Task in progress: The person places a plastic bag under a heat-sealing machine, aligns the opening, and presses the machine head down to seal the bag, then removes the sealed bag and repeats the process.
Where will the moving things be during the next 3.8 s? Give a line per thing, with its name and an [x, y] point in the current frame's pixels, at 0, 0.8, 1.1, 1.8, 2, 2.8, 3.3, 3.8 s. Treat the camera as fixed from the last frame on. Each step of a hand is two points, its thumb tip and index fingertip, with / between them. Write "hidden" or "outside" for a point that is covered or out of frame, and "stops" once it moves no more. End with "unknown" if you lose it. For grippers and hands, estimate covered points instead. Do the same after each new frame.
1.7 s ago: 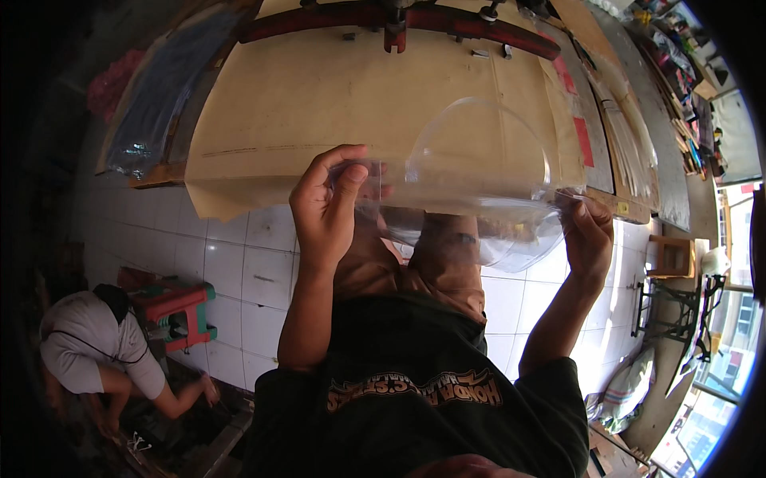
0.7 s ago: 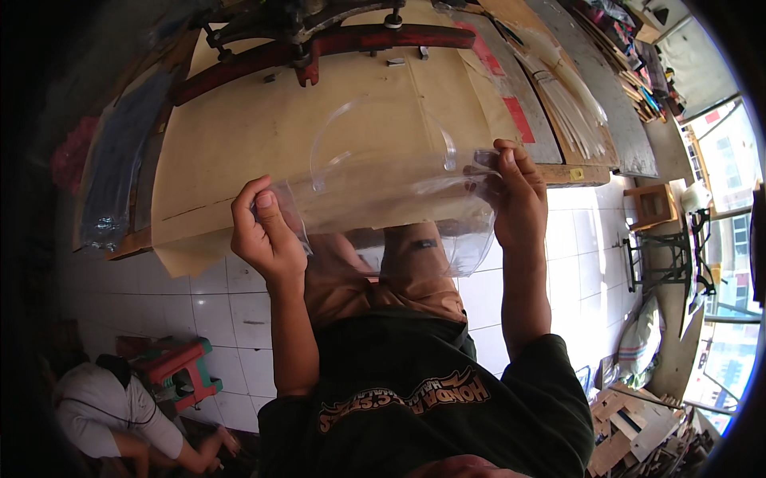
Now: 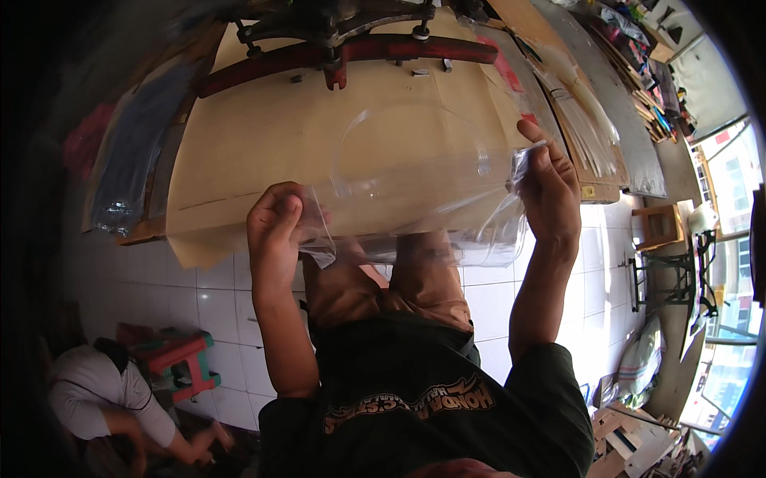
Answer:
clear plastic bag with loop handles: [413, 206] [402, 181] [413, 171] [418, 176] [418, 177] [411, 179] [409, 189] [408, 194]
left hand: [292, 190]/[299, 181] [283, 143]/[278, 142] [309, 183]/[296, 170] [338, 211]/[324, 202] [336, 211]/[334, 206] [304, 182]/[315, 165] [315, 161]/[311, 146] [308, 172]/[307, 154]
right hand: [542, 141]/[523, 130] [543, 107]/[538, 108] [562, 104]/[555, 106] [572, 112]/[566, 114] [573, 112]/[567, 115] [558, 113]/[550, 114] [557, 115]/[544, 117] [553, 121]/[539, 122]

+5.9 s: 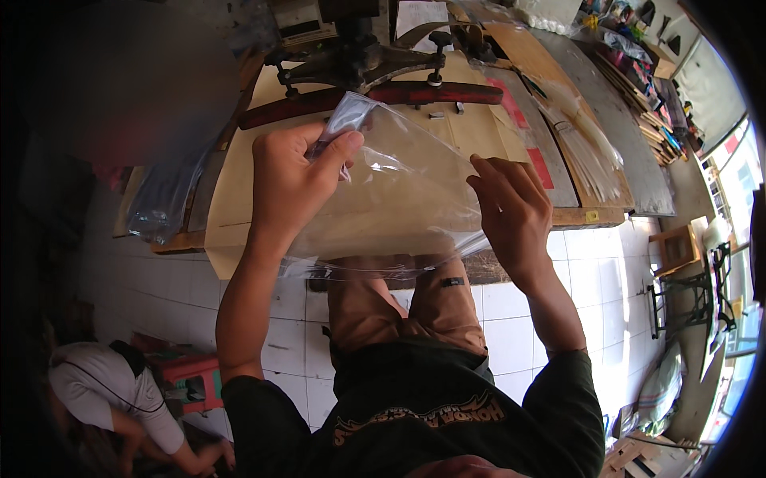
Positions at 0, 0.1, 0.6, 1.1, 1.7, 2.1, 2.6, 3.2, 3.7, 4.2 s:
clear plastic bag with loop handles: [389, 197] [390, 199] [388, 206] [367, 198] [436, 215] [436, 201] [425, 218] [430, 215] [435, 210] [442, 214]
left hand: [355, 138]/[350, 145] [359, 141]/[352, 150] [361, 151]/[351, 154] [333, 128]/[327, 132] [419, 175]/[410, 115] [344, 204]/[340, 151] [355, 163]/[360, 144] [385, 164]/[376, 131] [380, 163]/[338, 144] [387, 163]/[365, 160]
right hand: [476, 182]/[476, 164] [477, 186]/[476, 172] [455, 208]/[448, 187] [488, 227]/[483, 217] [456, 154]/[451, 148] [506, 138]/[497, 134] [504, 175]/[496, 153] [510, 174]/[515, 165] [526, 178]/[535, 170] [529, 189]/[539, 180]

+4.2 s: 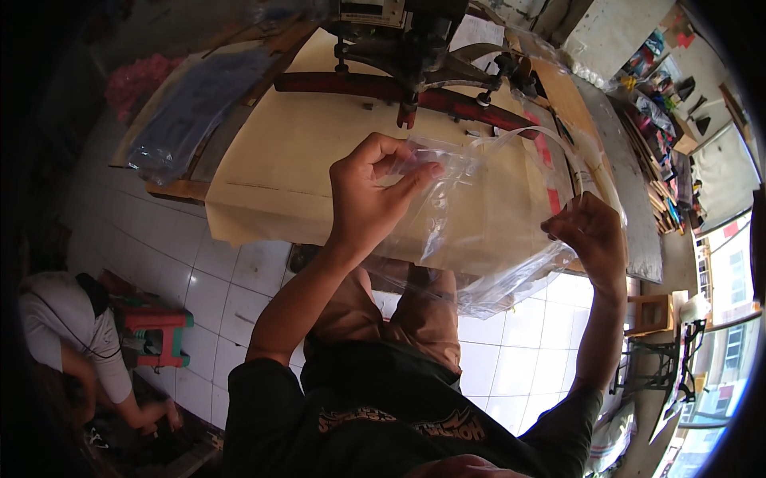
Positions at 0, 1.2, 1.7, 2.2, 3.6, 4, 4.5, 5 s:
clear plastic bag with loop handles: [469, 229] [460, 224] [441, 249] [443, 243] [459, 209] [456, 207] [470, 183] [569, 239]
left hand: [432, 165]/[411, 156] [395, 147]/[378, 118] [411, 157]/[413, 143] [410, 179]/[411, 172] [402, 199]/[406, 175] [407, 209]/[415, 198] [344, 153]/[356, 143] [433, 203]/[459, 185]
right hand: [551, 227]/[562, 221] [537, 217]/[547, 210] [510, 192]/[515, 192] [504, 197]/[511, 198] [548, 195]/[551, 190] [557, 192]/[558, 185] [622, 250]/[550, 211] [601, 355]/[611, 288]

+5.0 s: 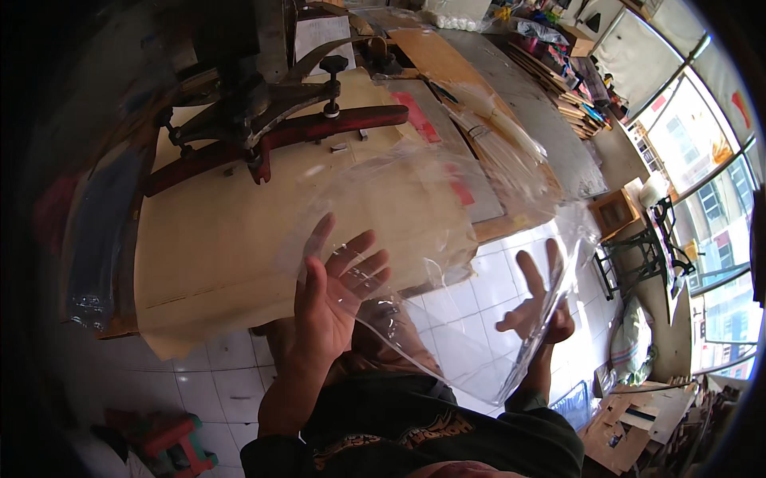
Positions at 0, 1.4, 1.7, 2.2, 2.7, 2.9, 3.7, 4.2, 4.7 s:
clear plastic bag with loop handles: [443, 263] [554, 138] [567, 144] [551, 141] stops
clear plastic bag without handles: hidden hidden hidden hidden [97, 234] [97, 240] [96, 231] hidden [260, 257]
right hand: [565, 317]/[550, 241] [580, 169]/[580, 177] [581, 171]/[585, 181] [526, 143]/[531, 133] [383, 239]/[374, 235] [387, 233]/[381, 230] [392, 226]/[385, 222] [377, 232]/[367, 228] [313, 235]/[307, 222]

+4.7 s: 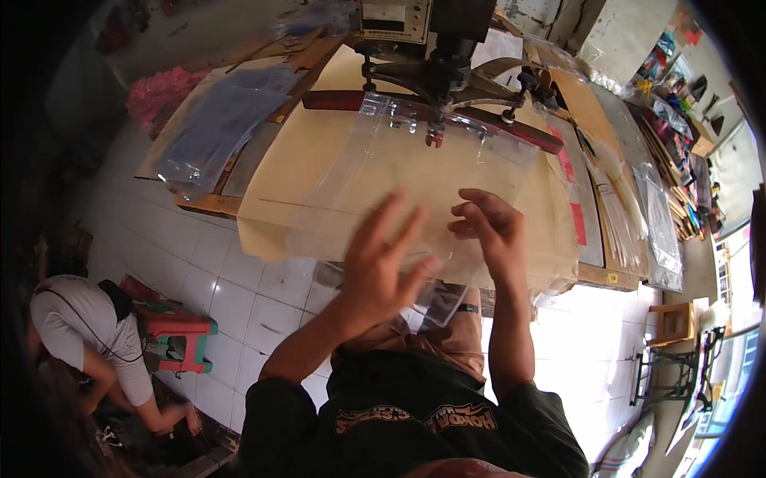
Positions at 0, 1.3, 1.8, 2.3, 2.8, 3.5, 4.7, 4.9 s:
clear plastic bag without handles: [413, 203] [463, 245] [460, 245] [459, 247] [465, 245] [465, 246] [468, 236] [467, 235]
left hand: [425, 252]/[409, 201] [418, 210]/[426, 185] [422, 210]/[428, 187] [428, 209]/[436, 194] [409, 226]/[412, 220] [414, 214]/[412, 203] [401, 207]/[407, 203] [402, 209]/[405, 201]
right hand: [466, 208]/[461, 196] [524, 231]/[522, 215] [522, 229]/[522, 221] [533, 231]/[528, 224] [529, 266]/[531, 248] [528, 248]/[533, 236] [536, 253]/[537, 245] [536, 253]/[539, 246]

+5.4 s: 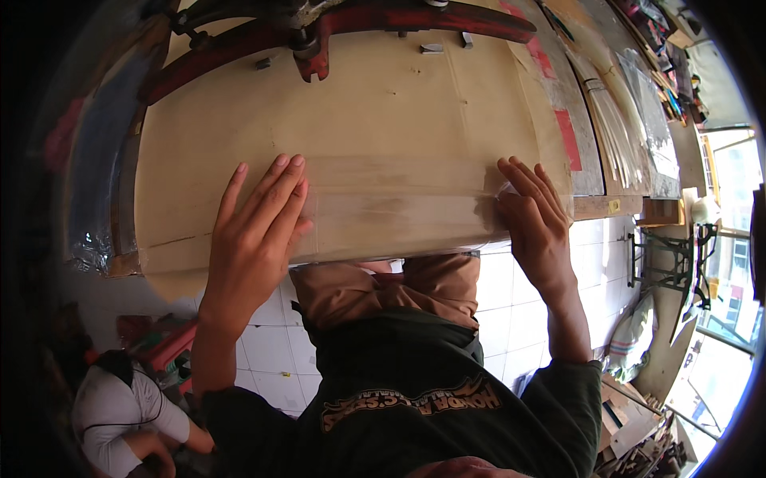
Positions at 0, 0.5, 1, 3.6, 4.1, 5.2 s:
clear plastic bag without handles: [399, 209] [395, 207] [397, 205] [399, 292] [489, 324] [386, 232]
left hand: [302, 224]/[303, 180] [312, 254]/[313, 195] [314, 260]/[312, 192] unknown
right hand: [504, 206]/[502, 191] [505, 271]/[495, 191] [503, 257]/[492, 192] [600, 171]/[628, 184] [693, 170]/[686, 141] [526, 260]/[510, 247]

